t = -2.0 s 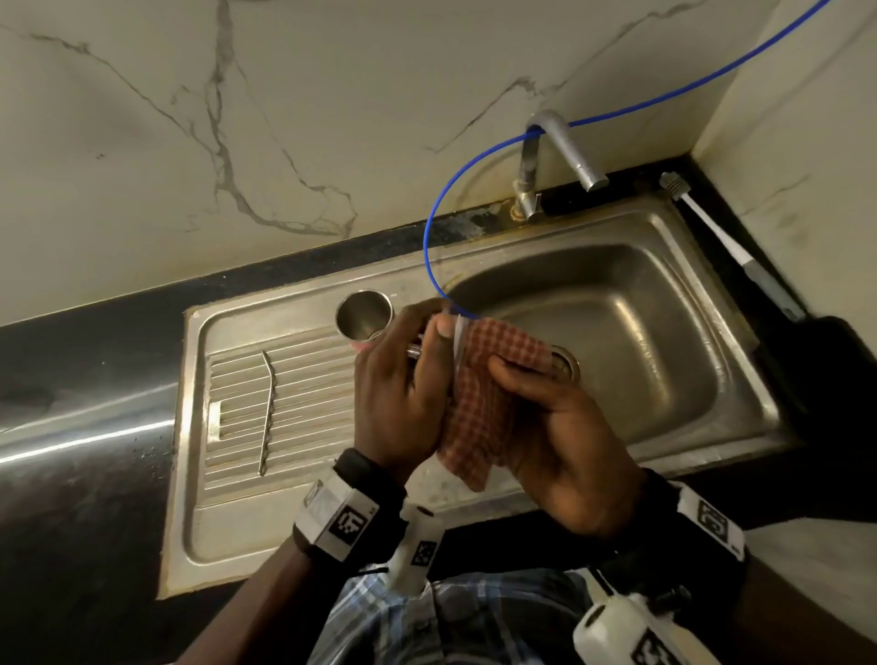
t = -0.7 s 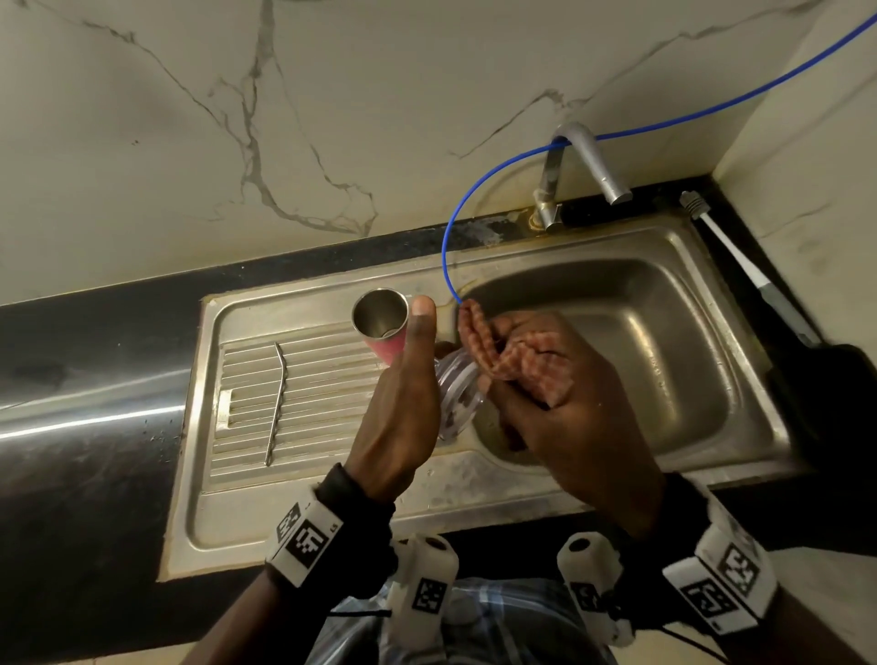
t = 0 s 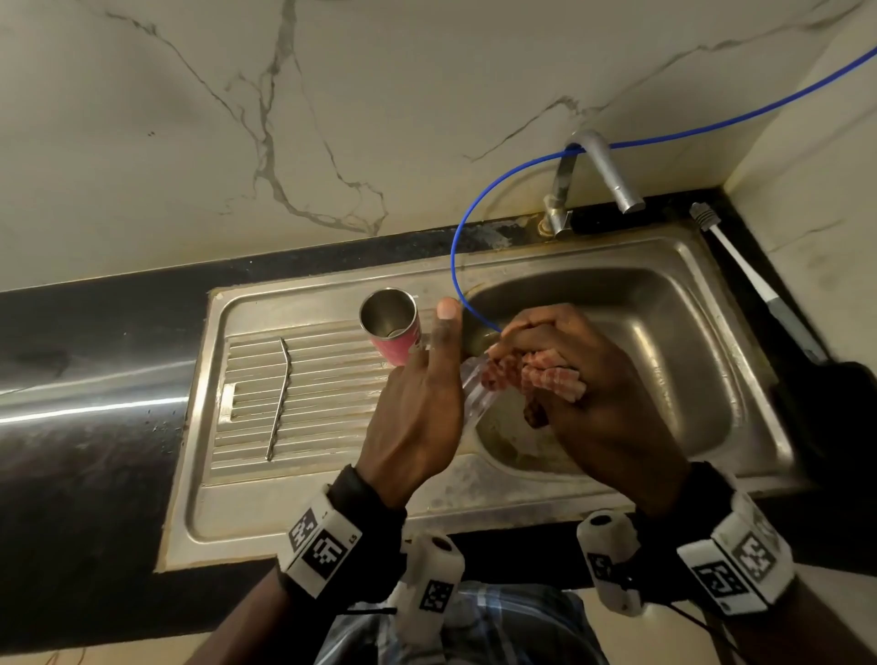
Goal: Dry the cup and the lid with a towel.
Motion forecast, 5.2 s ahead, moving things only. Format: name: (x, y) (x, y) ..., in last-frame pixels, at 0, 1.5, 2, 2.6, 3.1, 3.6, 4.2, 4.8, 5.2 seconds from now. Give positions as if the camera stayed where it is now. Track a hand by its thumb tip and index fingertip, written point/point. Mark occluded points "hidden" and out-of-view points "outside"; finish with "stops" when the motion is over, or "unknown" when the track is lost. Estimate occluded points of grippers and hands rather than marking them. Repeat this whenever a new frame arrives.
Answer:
red checkered towel: (532, 374) (546, 392) (542, 376) (529, 412) (542, 376) (548, 375) (551, 380) (539, 394) (514, 427)
clear plastic lid: (474, 389) (484, 395) (493, 386) (480, 364) (492, 380) (487, 403) (498, 369) (482, 375) (472, 378)
left hand: (445, 299)/(500, 329) (474, 322)/(477, 390) (474, 346)/(508, 326) (441, 307)/(500, 346) (469, 316)/(495, 343) (483, 335)/(500, 370) (457, 302)/(515, 349) (473, 308)/(505, 369) (444, 300)/(502, 372)
right hand: (524, 372)/(494, 354) (531, 376)/(515, 355) (530, 352)/(518, 335) (508, 384)/(490, 360) (532, 359)/(524, 333) (530, 362)/(516, 333) (546, 364)/(529, 331) (520, 366)/(504, 347) (484, 395)/(474, 385)

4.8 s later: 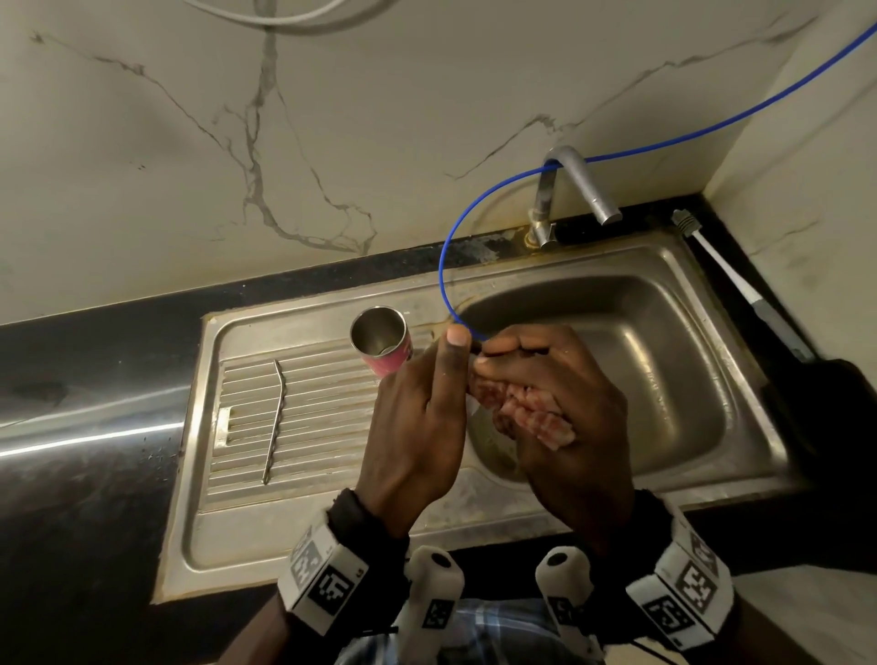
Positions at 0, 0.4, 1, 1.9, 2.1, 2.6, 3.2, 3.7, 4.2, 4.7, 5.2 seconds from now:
red checkered towel: (521, 407) (498, 441) (520, 396) (506, 416) (512, 397) (507, 398) (489, 435) (496, 438) (499, 438) (500, 412) (498, 369)
clear plastic lid: (464, 390) (455, 394) (466, 399) (456, 399) (467, 393) (465, 389) (431, 389) (427, 379) (432, 391) (440, 398) (457, 421)
left hand: (451, 326)/(488, 383) (422, 320)/(486, 387) (419, 335)/(476, 374) (422, 323)/(493, 375) (426, 323)/(485, 355) (409, 325)/(474, 369) (384, 319)/(448, 338) (383, 323)/(412, 324) (395, 329)/(451, 361) (436, 345)/(487, 375) (439, 342)/(482, 373)
right hand: (501, 380)/(485, 362) (468, 410)/(457, 401) (492, 382)/(485, 362) (490, 394)/(477, 371) (503, 388)/(485, 360) (494, 379)/(482, 361) (477, 399)/(468, 381) (485, 409)/(473, 394) (496, 404)/(480, 391) (503, 371)/(487, 349) (467, 386)/(457, 362)

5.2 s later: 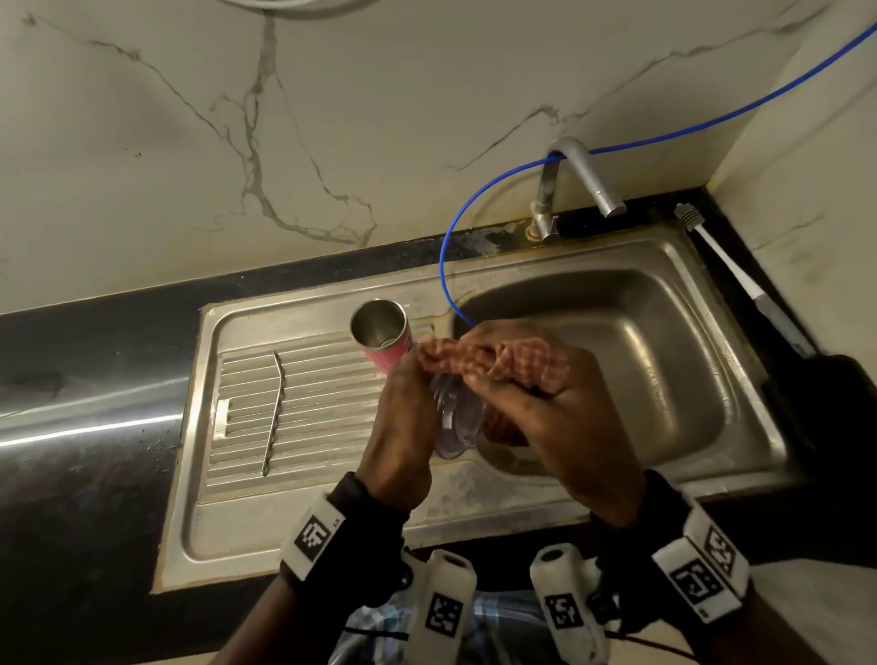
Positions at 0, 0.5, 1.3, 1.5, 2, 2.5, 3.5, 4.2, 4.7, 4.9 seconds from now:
red checkered towel: (500, 362) (485, 402) (490, 390) (520, 358) (496, 424) (471, 358) (461, 399) (478, 445) (496, 351) (472, 418)
clear plastic lid: (458, 414) (451, 433) (457, 427) (449, 390) (428, 345) (434, 367) (447, 419) (439, 360) (470, 412) (461, 447)
left hand: (440, 334)/(484, 365) (417, 327)/(487, 359) (413, 323)/(479, 353) (403, 308)/(448, 342) (376, 285)/(434, 305) (400, 301)/(433, 335) (411, 314)/(458, 354) (414, 311)/(453, 355) (458, 350)/(503, 364) (445, 346)/(478, 370)
right hand: (468, 379)/(459, 355) (455, 412)/(451, 393) (469, 388)/(459, 367) (495, 351)/(483, 342) (483, 412)/(475, 387) (463, 337)/(458, 316) (448, 401)/(430, 369) (459, 431)/(444, 413) (482, 363)/(464, 347) (460, 415)/(445, 409)

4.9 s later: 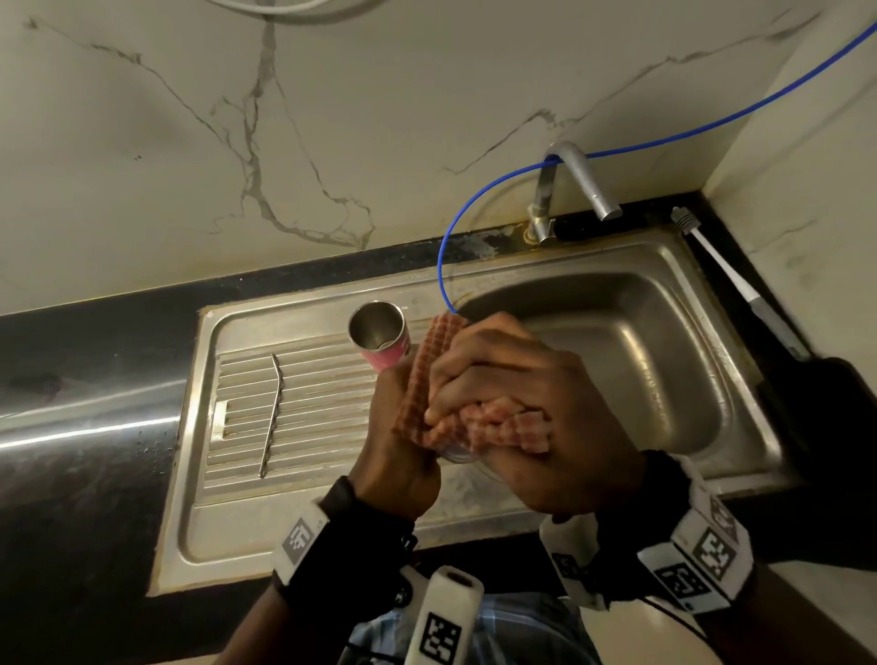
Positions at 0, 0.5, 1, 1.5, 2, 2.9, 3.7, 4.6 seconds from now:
red checkered towel: (469, 418) (502, 413) (450, 439) (519, 372) (517, 400) (477, 415) (495, 414) (516, 449)
clear plastic lid: (458, 447) (418, 352) (419, 372) (451, 416) (458, 414) (432, 389) (409, 398) (400, 410)
left hand: (442, 348)/(475, 371) (374, 301)/(435, 317) (378, 321)/(430, 347) (413, 324)/(480, 369) (395, 341)/(464, 389) (419, 310)/(460, 362) (394, 356)/(421, 366) (420, 430)/(395, 426)
right hand: (457, 416)/(442, 410) (492, 401)/(487, 393) (438, 444)/(414, 420) (498, 370)/(481, 347) (479, 394)/(472, 362) (451, 428)/(438, 386) (477, 419)/(463, 417) (514, 428)/(510, 412)

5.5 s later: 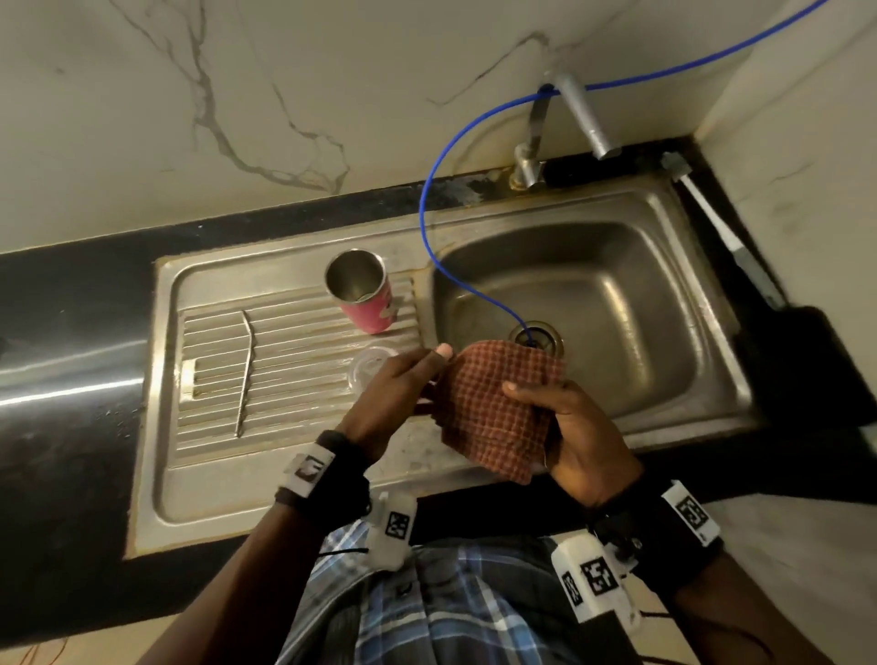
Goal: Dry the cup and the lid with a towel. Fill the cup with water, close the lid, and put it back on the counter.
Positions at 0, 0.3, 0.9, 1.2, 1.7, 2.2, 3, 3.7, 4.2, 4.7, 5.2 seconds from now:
red checkered towel: (493, 407) (551, 394) (824, 380) (828, 364) (813, 362) (813, 362) (813, 362) (813, 362) hidden hidden hidden
pink steel cup: (360, 289) (360, 289) (360, 289) (360, 289) (360, 289) (360, 289) (367, 288) outside hidden hidden hidden
left hand: (450, 351)/(463, 369) (531, 350)/(537, 349) (783, 341)/(795, 320) (803, 319)/(816, 319) (693, 334)/(698, 332) (511, 352)/(522, 344) (371, 413)/(322, 349) (464, 74)/(455, 26) unknown
right hand: (508, 387)/(490, 369) (583, 400)/(570, 378) (867, 394)/(863, 371) (840, 387)/(844, 375) (870, 391)/(876, 394) (602, 324)/(599, 306) (340, 318)/(370, 267) outside unknown

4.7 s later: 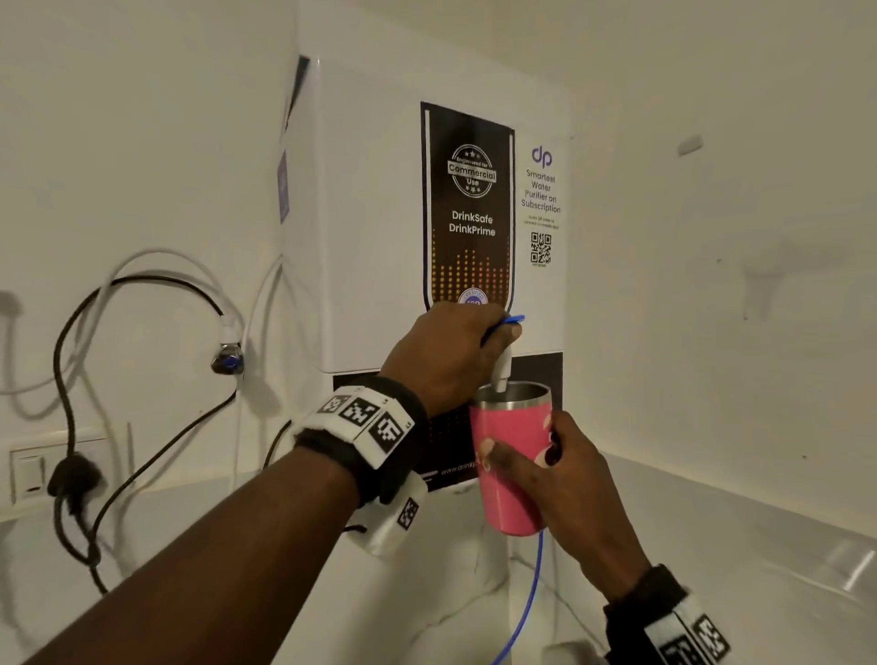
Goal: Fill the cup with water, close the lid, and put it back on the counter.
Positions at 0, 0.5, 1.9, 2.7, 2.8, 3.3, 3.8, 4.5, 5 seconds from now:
pink steel cup: (514, 457) (511, 457) (506, 472) (507, 475) stops
blue purifier tap lever: (510, 321) (498, 304) (489, 313) stops
left hand: (512, 323)/(497, 342) (500, 299)/(493, 337) (491, 301)/(485, 322) (490, 303)/(487, 323) (491, 301)/(487, 322) (490, 300)/(481, 320) (505, 306)/(478, 327) (510, 311)/(480, 325) (510, 311)/(480, 318)
right hand: (486, 440)/(521, 415) (490, 448)/(520, 411) (482, 461)/(515, 425) (488, 468)/(519, 434) stops

